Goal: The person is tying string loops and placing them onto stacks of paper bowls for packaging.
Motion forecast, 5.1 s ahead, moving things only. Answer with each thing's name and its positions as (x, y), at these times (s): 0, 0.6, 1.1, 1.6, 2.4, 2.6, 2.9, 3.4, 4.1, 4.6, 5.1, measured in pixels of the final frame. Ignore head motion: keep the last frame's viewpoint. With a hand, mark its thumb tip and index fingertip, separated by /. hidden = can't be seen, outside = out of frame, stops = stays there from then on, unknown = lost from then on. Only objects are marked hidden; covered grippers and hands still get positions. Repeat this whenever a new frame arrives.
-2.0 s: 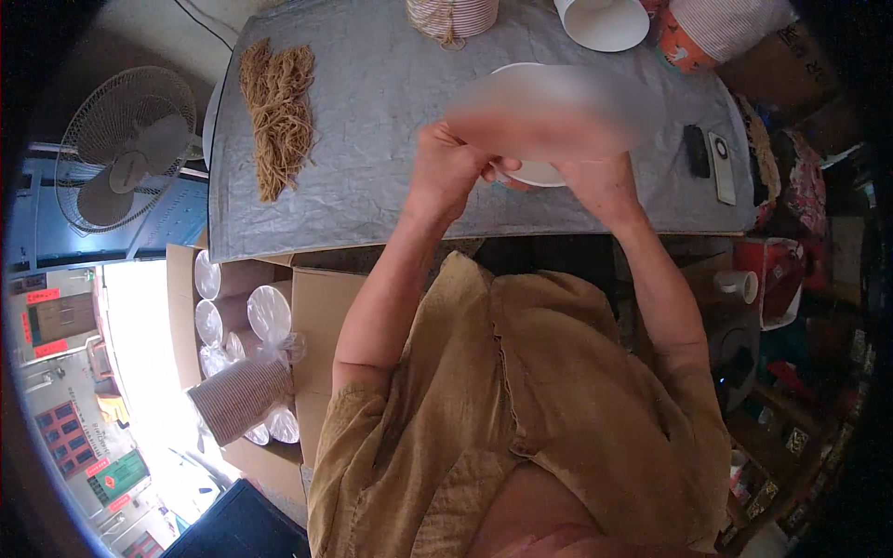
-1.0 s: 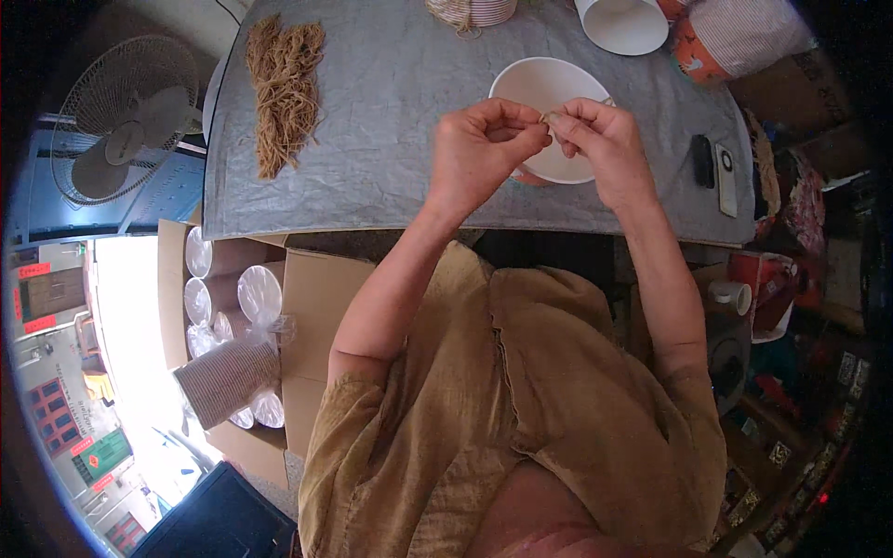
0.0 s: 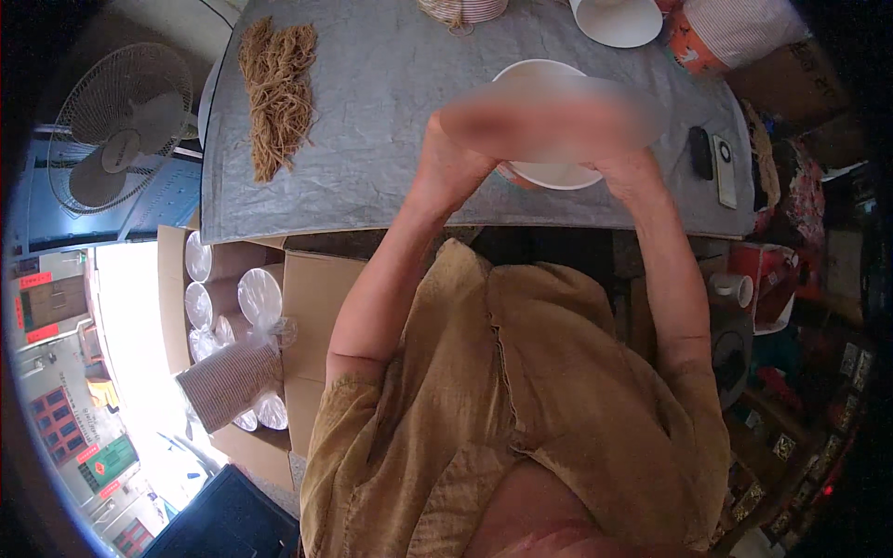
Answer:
right hand: (548, 126)/(539, 121) (553, 129)/(552, 136) (552, 132)/(546, 132) (557, 133)/(552, 135) (557, 118)/(549, 121) (557, 117)/(549, 119) (558, 115)/(550, 119) (565, 105)/(552, 125) (562, 116)/(557, 127) stops

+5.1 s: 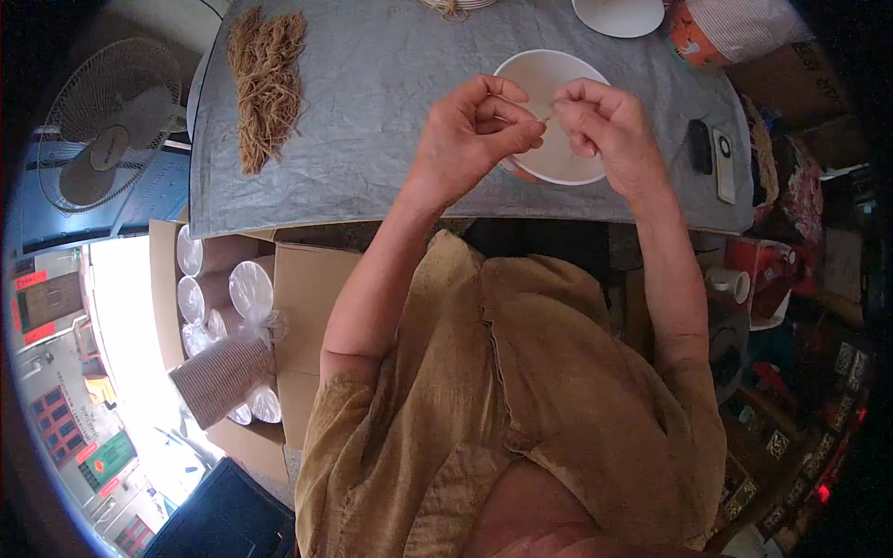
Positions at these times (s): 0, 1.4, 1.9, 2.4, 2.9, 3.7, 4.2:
orange printed paper bowl: (551, 114) (551, 114) (551, 114) (558, 62) (649, 6) hidden outside
piece of jute string: (546, 119) (548, 100) (607, 79) (521, 19) outside outside outside
left hand: (535, 129)/(524, 100) (543, 116)/(543, 105) (511, 129)/(511, 123) (523, 96)/(523, 86) (569, 29)/(571, 12) unknown
right hand: (560, 106)/(552, 112) (561, 90)/(557, 102) (626, 77)/(617, 78) (662, 6)/outside (743, 75)/(715, 18) unknown

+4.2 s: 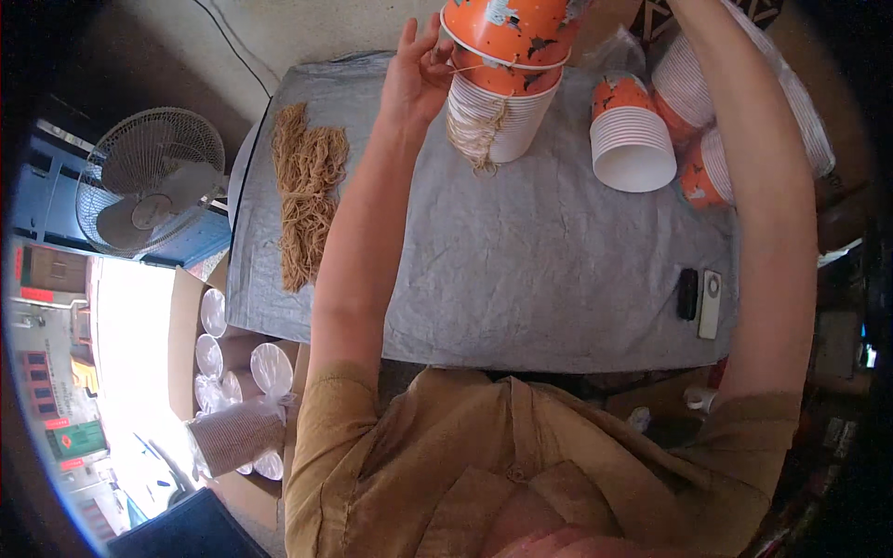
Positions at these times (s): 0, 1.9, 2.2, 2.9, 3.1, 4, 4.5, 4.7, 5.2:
orange printed paper bowl: (509, 28) (499, 51) (497, 53) (498, 59) (499, 56) (510, 58) stops
piece of jute string: (477, 67) (467, 101) (464, 103) (465, 102) (464, 103) hidden hidden hidden hidden
orange printed paper bowl: (635, 166) (635, 166) (635, 166) (635, 166) (635, 166) (627, 165) (632, 192) (630, 210) (556, 252)
left hand: (417, 38)/(401, 24) (449, 79)/(444, 70) (437, 73)/(437, 69) (423, 62)/(429, 62) (423, 61)/(429, 59) (585, 161)/(577, 154) (592, 175)/(586, 163) (588, 193)/(583, 173) (487, 233)/(501, 220)
right hand: outside (488, 8)/outside (486, 10)/outside (474, 11)/outside (476, 11)/outside (654, 159)/(663, 154) (657, 181)/(667, 178) (661, 188)/(669, 187) (611, 239)/(613, 250)

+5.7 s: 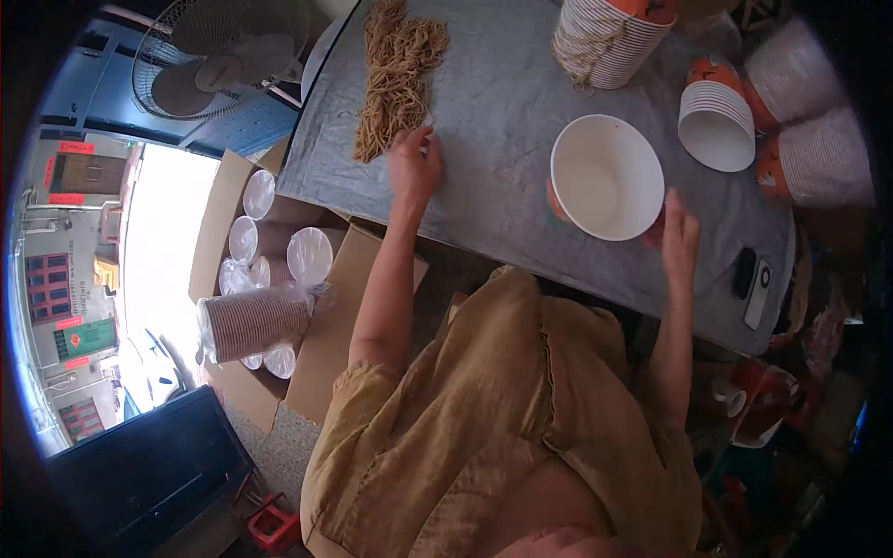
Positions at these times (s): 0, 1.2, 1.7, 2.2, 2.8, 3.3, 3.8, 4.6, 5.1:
orange printed paper bowl: (606, 179) (606, 179) (606, 179) (606, 179) (606, 179) (602, 209) (604, 208) (608, 208) (596, 189)
piece of jute string: hidden (578, 281) (589, 274) (587, 270) (651, 247) (606, 263) (602, 272) (596, 258) (613, 250)
left hand: (438, 139)/(434, 131) (561, 278)/(562, 273) (577, 274)/(576, 267) (573, 269)/(570, 267) (578, 238)/(587, 218) (563, 271)/(580, 266) unknown
right hand: (670, 193)/(652, 217) (591, 278)/(592, 282) (602, 276)/(594, 268) (597, 278)/(594, 275) (667, 249)/(660, 240) (620, 257)/(620, 262) (613, 266)/(614, 271) (608, 259)/(608, 254) (614, 271)/(615, 254)

